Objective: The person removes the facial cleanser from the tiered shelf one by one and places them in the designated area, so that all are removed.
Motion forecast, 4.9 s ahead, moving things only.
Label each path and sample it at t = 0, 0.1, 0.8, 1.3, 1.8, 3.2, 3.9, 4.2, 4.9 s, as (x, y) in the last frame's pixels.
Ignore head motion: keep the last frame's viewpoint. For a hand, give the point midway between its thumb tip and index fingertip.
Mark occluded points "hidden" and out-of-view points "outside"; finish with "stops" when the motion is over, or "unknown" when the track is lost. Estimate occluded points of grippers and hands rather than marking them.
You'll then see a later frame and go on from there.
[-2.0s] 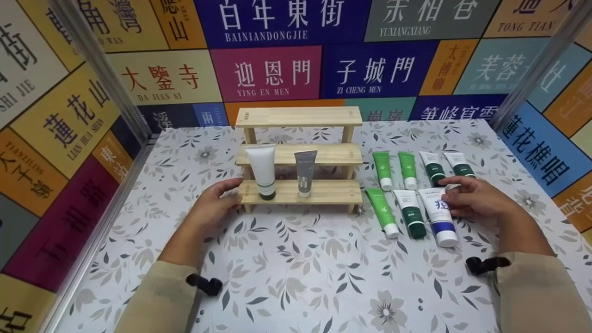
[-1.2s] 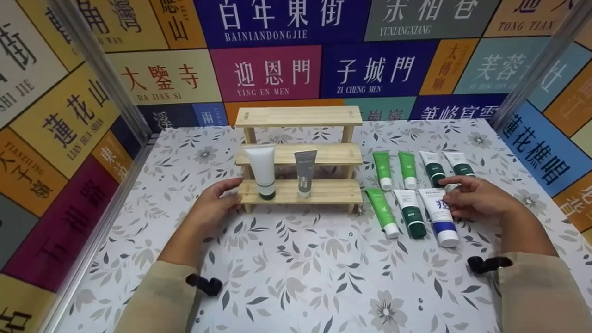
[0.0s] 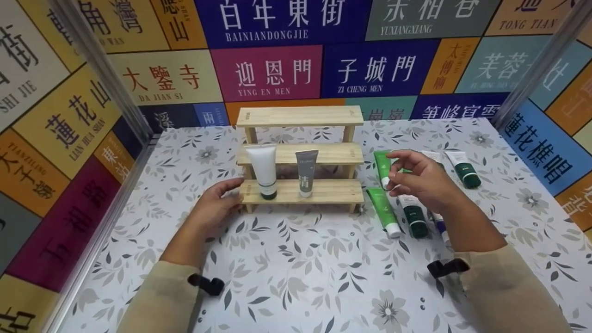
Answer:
gray cleanser tube with white cap: (306, 172) (306, 172) (306, 172) (306, 172) (306, 172) (359, 174) (411, 171) (438, 169) (470, 179)
right hand: (392, 162) (382, 161) (340, 162) (326, 155) (319, 154) (377, 151) (431, 146) (461, 143) (492, 148)

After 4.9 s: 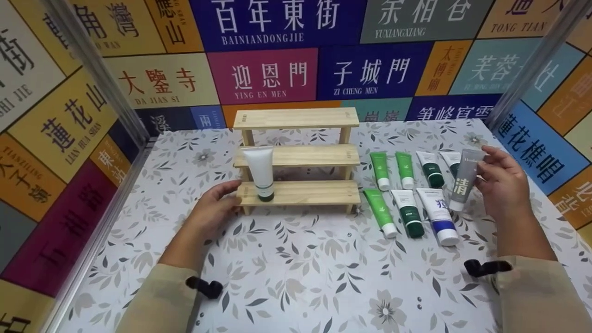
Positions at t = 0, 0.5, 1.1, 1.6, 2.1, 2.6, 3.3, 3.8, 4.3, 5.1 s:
gray cleanser tube with white cap: (464, 179) (468, 193) (462, 204) (458, 208) stops
right hand: (485, 148) (484, 163) (471, 173) (464, 177) (464, 178) (467, 178) (469, 175) (455, 162) (399, 161) (330, 159)

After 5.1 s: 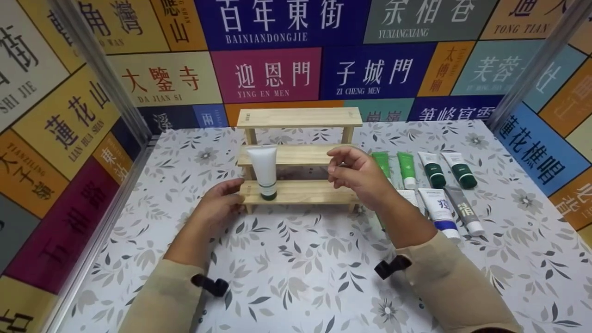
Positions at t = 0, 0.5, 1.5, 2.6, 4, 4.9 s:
large white cleanser tube with dark green cap: (265, 172) (265, 172) (265, 172) (308, 177) (413, 174) (472, 178)
right hand: (334, 159) (307, 152) (278, 150) (325, 152) (439, 147) (498, 146)

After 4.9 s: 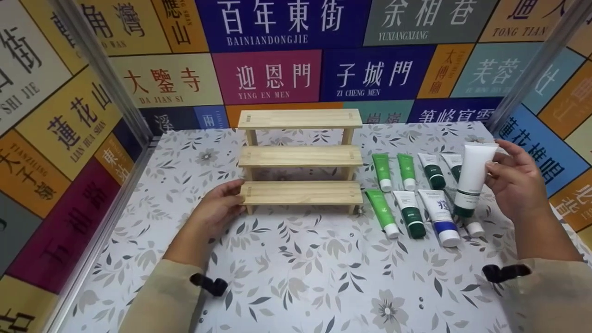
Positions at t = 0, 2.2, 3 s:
large white cleanser tube with dark green cap: (472, 179) hidden (493, 216)

